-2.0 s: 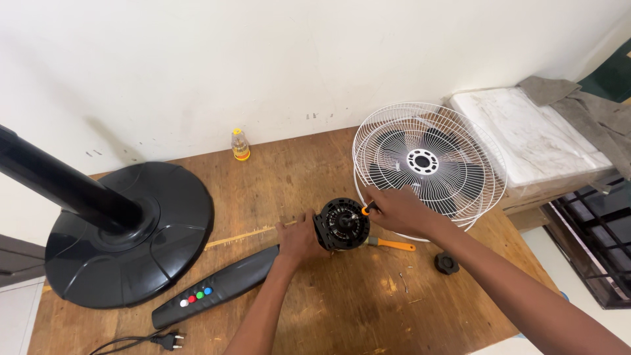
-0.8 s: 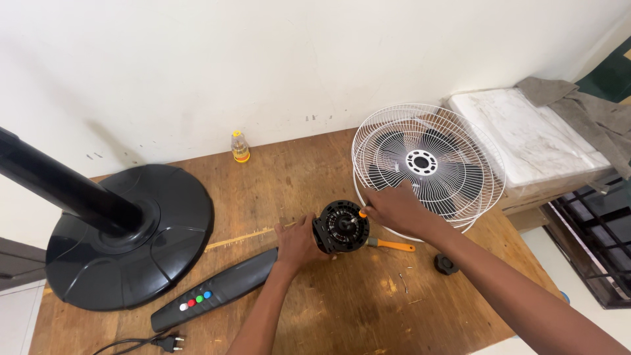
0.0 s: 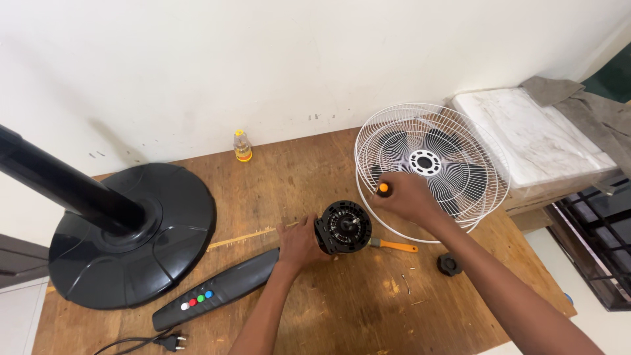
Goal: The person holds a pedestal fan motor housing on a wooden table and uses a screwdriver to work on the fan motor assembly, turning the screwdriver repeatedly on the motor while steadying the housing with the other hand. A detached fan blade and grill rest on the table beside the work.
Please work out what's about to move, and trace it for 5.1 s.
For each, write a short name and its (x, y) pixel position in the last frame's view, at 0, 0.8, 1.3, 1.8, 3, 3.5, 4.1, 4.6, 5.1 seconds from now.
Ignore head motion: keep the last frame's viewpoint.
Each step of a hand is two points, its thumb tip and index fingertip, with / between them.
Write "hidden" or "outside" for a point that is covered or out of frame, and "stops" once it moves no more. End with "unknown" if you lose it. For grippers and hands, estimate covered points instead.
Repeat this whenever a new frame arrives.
orange and black screwdriver: (382, 192) (371, 197) (370, 198) (368, 195) (369, 201) (369, 214) stops
right hand: (372, 198)/(386, 198) (365, 187)/(367, 191) (363, 190)/(365, 194) (360, 188)/(362, 192) (350, 199)/(378, 210) (373, 217)/(379, 214) (369, 216)/(380, 211) (369, 211)/(381, 208) (368, 211)/(376, 204)

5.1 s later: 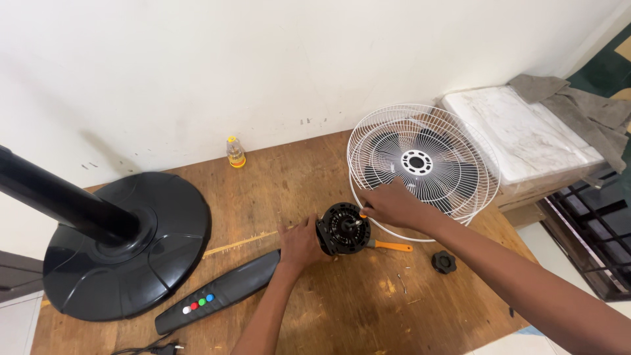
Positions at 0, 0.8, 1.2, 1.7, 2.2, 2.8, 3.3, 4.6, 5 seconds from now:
left hand: (334, 261)/(315, 217) (338, 262)/(317, 220) (334, 261)/(314, 215) (333, 258)/(312, 214) (333, 260)/(313, 221) (336, 258)/(313, 222) (312, 246)/(305, 235) stops
right hand: (361, 213)/(369, 205) (359, 213)/(373, 209) (370, 223)/(373, 218) (369, 217)/(359, 196) (365, 216)/(378, 216) (364, 215)/(377, 213) (360, 215)/(359, 213) (359, 216)/(358, 211) (365, 216)/(376, 210)

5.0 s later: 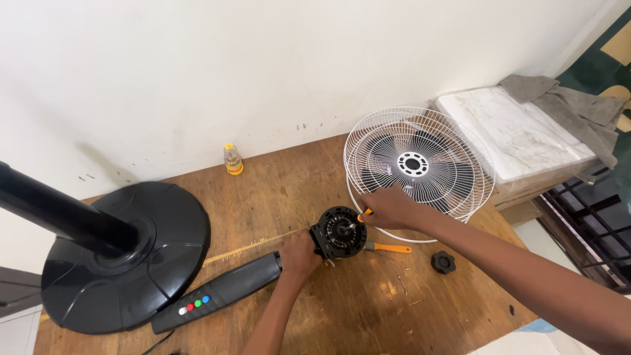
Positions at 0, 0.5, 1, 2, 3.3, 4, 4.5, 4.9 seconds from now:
right hand: (364, 219)/(374, 213) (360, 215)/(375, 215) (361, 223)/(361, 215) (361, 221)/(365, 218) (360, 222)/(361, 216) (361, 219)/(367, 215) (368, 220)/(366, 202) (358, 220)/(354, 215)

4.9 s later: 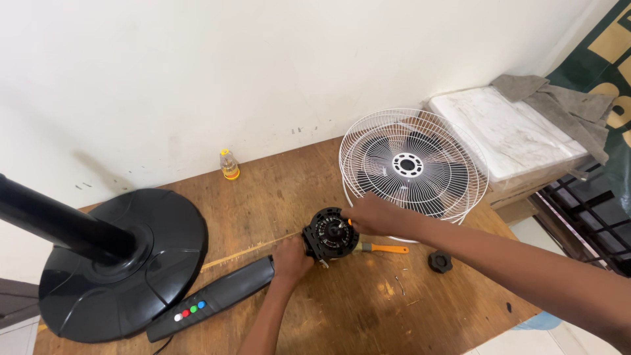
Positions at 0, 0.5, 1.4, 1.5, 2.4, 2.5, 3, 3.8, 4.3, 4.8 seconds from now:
orange and black screwdriver: (350, 221) (351, 222) (352, 220) (353, 220) (367, 186) (363, 193) (351, 211) (369, 217) (404, 248) (387, 253)
left hand: (306, 257)/(300, 243) (307, 259)/(301, 247) (308, 260)/(302, 245) (310, 259)/(303, 246) (311, 261)/(303, 251) (309, 260)/(301, 253) (310, 260)/(298, 242) (321, 266)/(300, 231) (317, 263)/(297, 231) (317, 262)/(297, 231)
right hand: (353, 222)/(349, 217) (347, 219)/(354, 211) (353, 222)/(353, 217) (355, 224)/(356, 218) (365, 186)/(373, 201) (362, 193)/(363, 208) (337, 225)/(348, 222) (364, 208)/(362, 221) (405, 264)/(401, 249) (390, 270)/(389, 257)

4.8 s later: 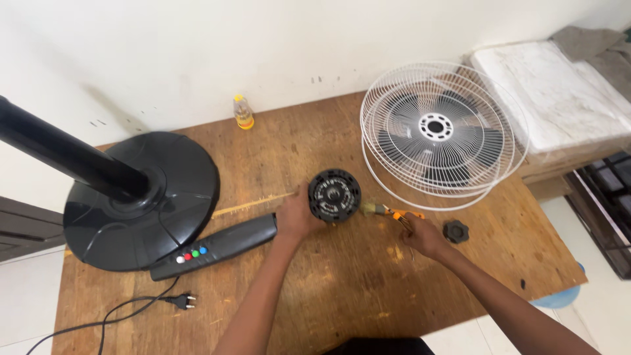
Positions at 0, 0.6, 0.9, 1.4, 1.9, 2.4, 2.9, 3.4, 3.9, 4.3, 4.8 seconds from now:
black fan motor housing with control column: (334, 195) (343, 196) (345, 188) (347, 187) (347, 188) (346, 191) (355, 190) stops
orange and black screwdriver: (400, 218) (379, 173) (374, 181) (360, 196) (375, 167) (379, 173) (388, 179) (405, 178) (387, 182) stops
left hand: (327, 220)/(309, 187) (341, 218)/(316, 188) (346, 214)/(320, 185) (350, 210)/(322, 183) (345, 215)/(320, 177) (324, 213)/(310, 189) (347, 218)/(327, 175) (341, 213)/(325, 177) stops
right hand: (402, 235)/(402, 222) (361, 191)/(370, 181) (361, 194)/(367, 189) (357, 201)/(362, 190) (359, 186)/(372, 180) (359, 185)/(370, 184) (374, 190)/(376, 191) (406, 186)/(406, 183) (384, 185)/(386, 182) stops

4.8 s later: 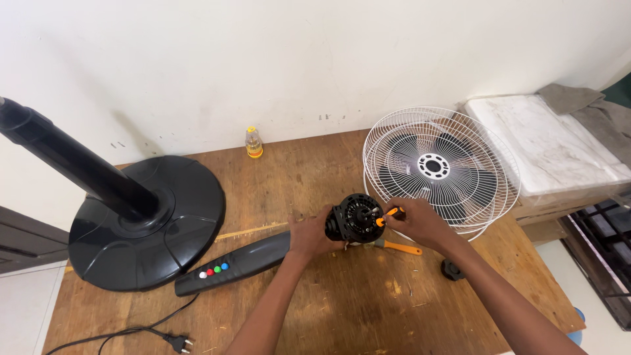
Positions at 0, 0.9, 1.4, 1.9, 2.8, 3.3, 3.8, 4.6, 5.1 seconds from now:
right hand: (384, 220)/(387, 218) (379, 214)/(399, 214) (383, 207)/(385, 203) (383, 217)/(386, 212) (378, 217)/(388, 210) (378, 218)/(389, 207) (379, 222)/(391, 218) (374, 218)/(388, 220) (381, 216)/(387, 216)

